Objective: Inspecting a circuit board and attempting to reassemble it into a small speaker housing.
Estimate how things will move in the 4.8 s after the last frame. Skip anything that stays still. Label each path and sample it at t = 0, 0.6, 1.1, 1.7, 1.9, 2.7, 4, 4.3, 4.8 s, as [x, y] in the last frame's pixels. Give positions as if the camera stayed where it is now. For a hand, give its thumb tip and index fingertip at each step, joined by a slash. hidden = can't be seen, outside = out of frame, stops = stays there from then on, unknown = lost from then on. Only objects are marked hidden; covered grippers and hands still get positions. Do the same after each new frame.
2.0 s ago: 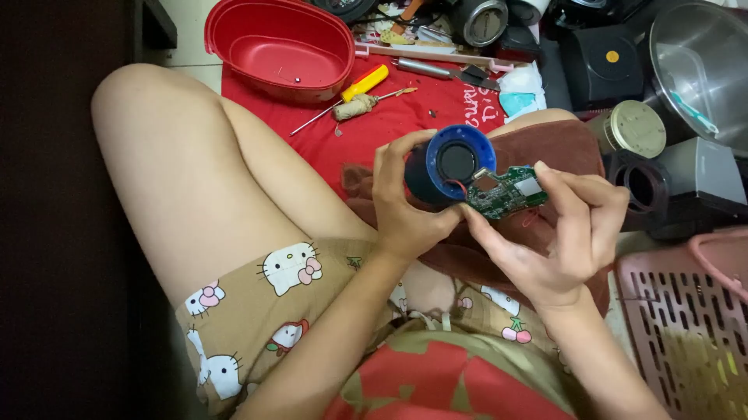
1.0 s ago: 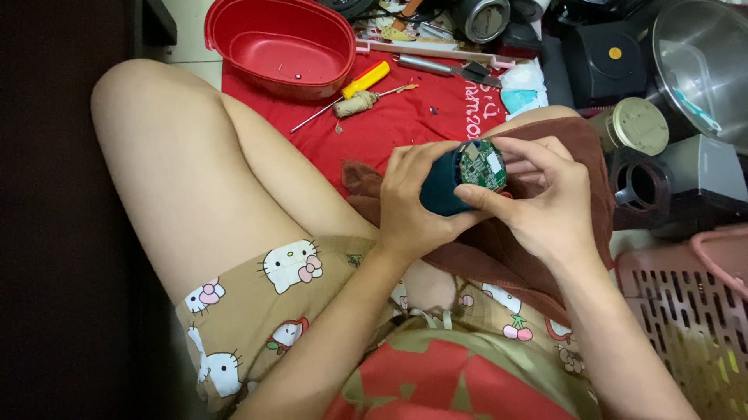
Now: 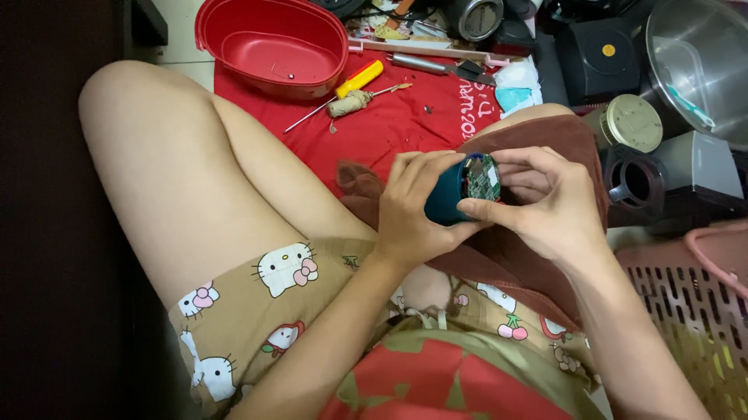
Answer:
teal cylindrical speaker housing: [450, 191] [450, 181] [443, 167] [437, 152] [437, 153] [442, 160] [447, 219] [449, 236] [465, 225]
green circuit board with blue battery: [482, 180] [496, 162] [498, 183] [452, 185] [452, 184] [456, 179] [471, 197] [459, 214] [477, 209]
left hand: [486, 212]/[466, 158] [487, 206]/[462, 144] [465, 187]/[437, 133] [464, 178]/[421, 129] [463, 178]/[419, 129] [466, 186]/[429, 125] [436, 150]/[462, 183] [438, 166]/[449, 190] [478, 260]/[466, 198]
right hand: [472, 212]/[491, 163] [476, 186]/[510, 138] [488, 183]/[526, 183] [467, 195]/[456, 210] [464, 195]/[457, 210] [476, 193]/[471, 202] [481, 172]/[480, 166] [458, 187]/[456, 183] [475, 187]/[470, 175]

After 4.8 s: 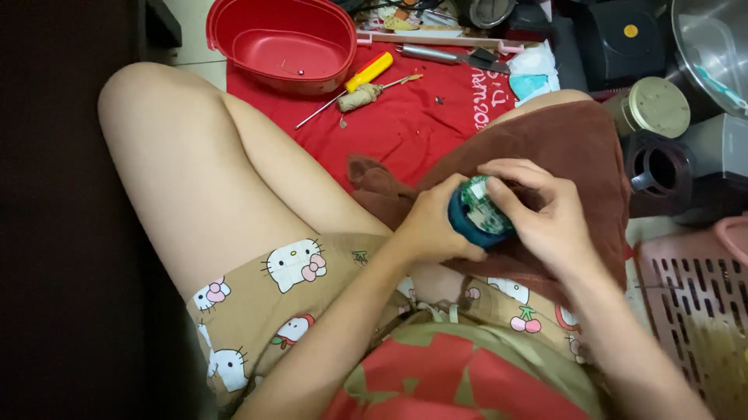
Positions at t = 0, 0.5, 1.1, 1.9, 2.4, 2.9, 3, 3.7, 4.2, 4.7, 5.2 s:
green circuit board with blue battery: [485, 205] [489, 211] [487, 215] [486, 220] [486, 220] [481, 226] [482, 227] [487, 223] stops
left hand: [488, 258]/[476, 194] [461, 253]/[481, 212] [459, 256]/[482, 212] [456, 256]/[477, 216] [457, 258]/[475, 220] [451, 263]/[489, 221] [451, 264]/[480, 225] [455, 258]/[481, 219] [453, 257]/[482, 215] stops
right hand: [482, 182]/[477, 171] [503, 257]/[471, 184] [509, 258]/[468, 189] [507, 265]/[466, 195] [505, 264]/[466, 191] [505, 271]/[457, 195] [507, 271]/[460, 201] [505, 268]/[465, 197] stops

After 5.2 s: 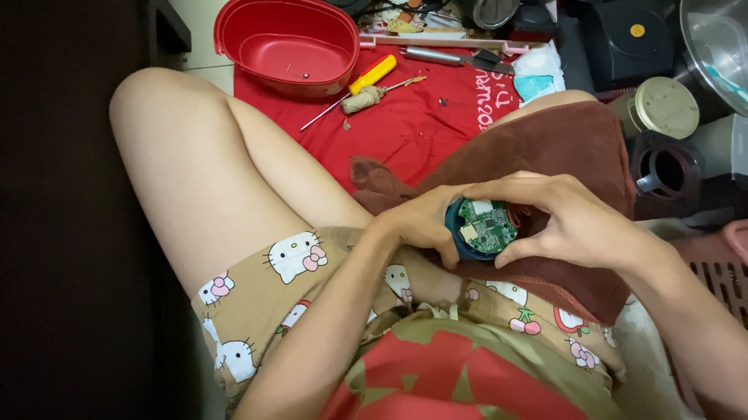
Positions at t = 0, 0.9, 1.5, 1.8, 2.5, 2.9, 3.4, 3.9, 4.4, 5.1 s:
teal cylindrical speaker housing: [473, 234] [473, 234] [475, 228] [475, 232] [461, 228] [445, 221] [460, 233] [468, 235] [472, 233] [485, 216]
green circuit board with blue battery: [487, 226] [486, 226] [501, 198] [506, 191] [544, 169] [553, 161] [604, 153] [612, 155] [615, 155] [605, 147]
left hand: [454, 262]/[488, 216] [452, 260]/[487, 212] [456, 255]/[481, 220] [449, 247]/[486, 224] [424, 246]/[483, 222] [425, 251]/[485, 225] [427, 250]/[489, 222] [429, 257]/[493, 226] [436, 256]/[491, 217] [487, 256]/[491, 188]
right hand: [504, 272]/[467, 196] [503, 272]/[467, 196] [519, 240]/[491, 175] [521, 231]/[497, 174] [574, 184]/[524, 160] [599, 170]/[531, 153] [676, 135]/[586, 136] [688, 139]/[593, 141] [695, 144]/[593, 141] [674, 159]/[569, 128]

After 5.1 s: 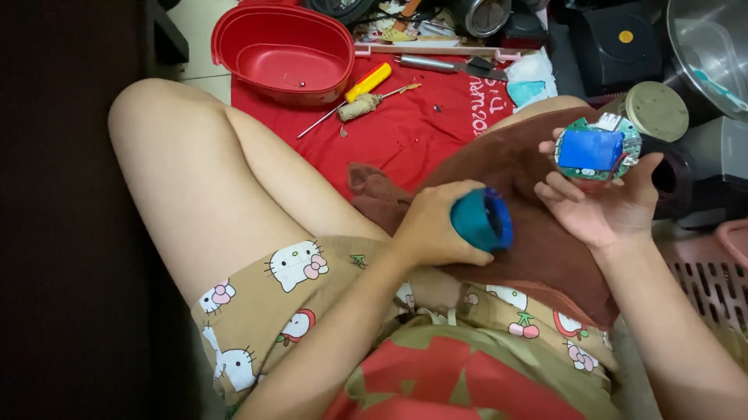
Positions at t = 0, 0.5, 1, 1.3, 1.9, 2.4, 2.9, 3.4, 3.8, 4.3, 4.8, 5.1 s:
teal cylindrical speaker housing: [480, 219] [485, 227] [486, 229] [471, 232] stops
green circuit board with blue battery: [595, 149] [589, 146] [587, 144] [580, 143] [541, 127] [521, 130] [520, 142] [518, 141] [509, 147] [507, 156] [483, 162] [478, 156]
left hand: [483, 258]/[485, 191] [485, 265]/[492, 198] [480, 277]/[499, 206] [487, 210]/[493, 212] [471, 185]/[472, 173] [488, 167]/[484, 144] [445, 142]/[447, 134] [431, 136]/[438, 141] [430, 154]/[440, 157] [472, 178]/[468, 177] [466, 171]/[450, 180] [462, 178]/[443, 183]
right hand: [662, 161]/[559, 131] [651, 158]/[554, 128] [650, 153]/[555, 124] [640, 146]/[547, 127] [611, 111]/[515, 125] [565, 133]/[521, 114] [503, 184]/[525, 110] [484, 168]/[537, 102] [466, 187]/[528, 114] [476, 197]/[515, 129] [449, 200]/[485, 128] [457, 196]/[486, 128]

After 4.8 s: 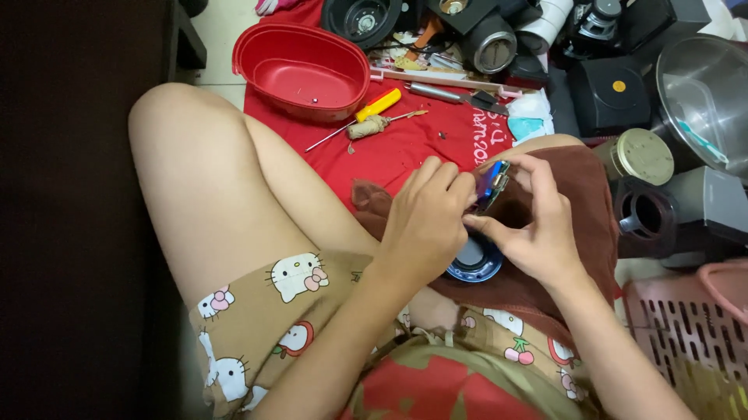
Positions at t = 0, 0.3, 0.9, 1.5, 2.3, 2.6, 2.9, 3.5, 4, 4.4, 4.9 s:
green circuit board with blue battery: [493, 187] [489, 181] [487, 165] [470, 173] [472, 189] [479, 173] [481, 175] [469, 175] [476, 175] [475, 174] [482, 165]
left hand: [477, 194]/[462, 201] [475, 200]/[456, 203] [470, 177]/[461, 176] [447, 184]/[453, 189] [466, 184]/[468, 201] [454, 198]/[460, 201] [476, 172]/[477, 186] [449, 199]/[453, 200] [468, 167]/[474, 174] [460, 154]/[467, 164] [434, 170]/[438, 170]
right hand: [459, 220]/[496, 156] [466, 217]/[496, 156] [468, 190]/[482, 166] [456, 204]/[467, 173] [468, 196]/[459, 189] [467, 209]/[488, 135] [475, 188]/[473, 181] [472, 199]/[476, 134] [472, 188]/[469, 178] [469, 188]/[465, 174] [471, 183]/[483, 143]

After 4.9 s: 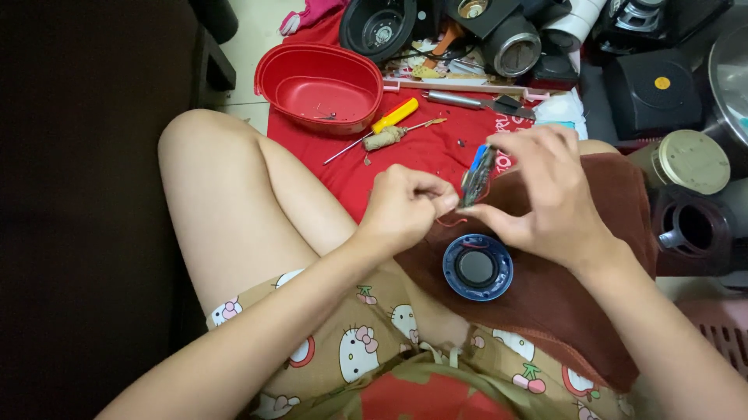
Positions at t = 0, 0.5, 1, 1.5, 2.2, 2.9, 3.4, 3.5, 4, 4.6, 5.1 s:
green circuit board with blue battery: [477, 176] [463, 189] [471, 181] [466, 173] [439, 203] [453, 182] [466, 173] [459, 186] [465, 183] [475, 160] [474, 166]
left hand: [428, 182]/[434, 182] [438, 211]/[440, 206] [458, 191]/[451, 202] [438, 196]/[446, 194] [422, 223]/[428, 209] [431, 177]/[448, 181] [434, 207]/[445, 201] [431, 217]/[440, 214] [436, 206]/[446, 199] [442, 177]/[439, 165] [395, 151]/[463, 129]
right hand: [465, 195]/[473, 154] [448, 220]/[470, 156] [461, 215]/[479, 162] [457, 210]/[470, 158] [448, 198]/[428, 190] [449, 199]/[457, 183] [459, 214]/[477, 139] [450, 229]/[468, 152] [461, 213]/[475, 166] [486, 173]/[481, 144] [537, 147]/[449, 149]

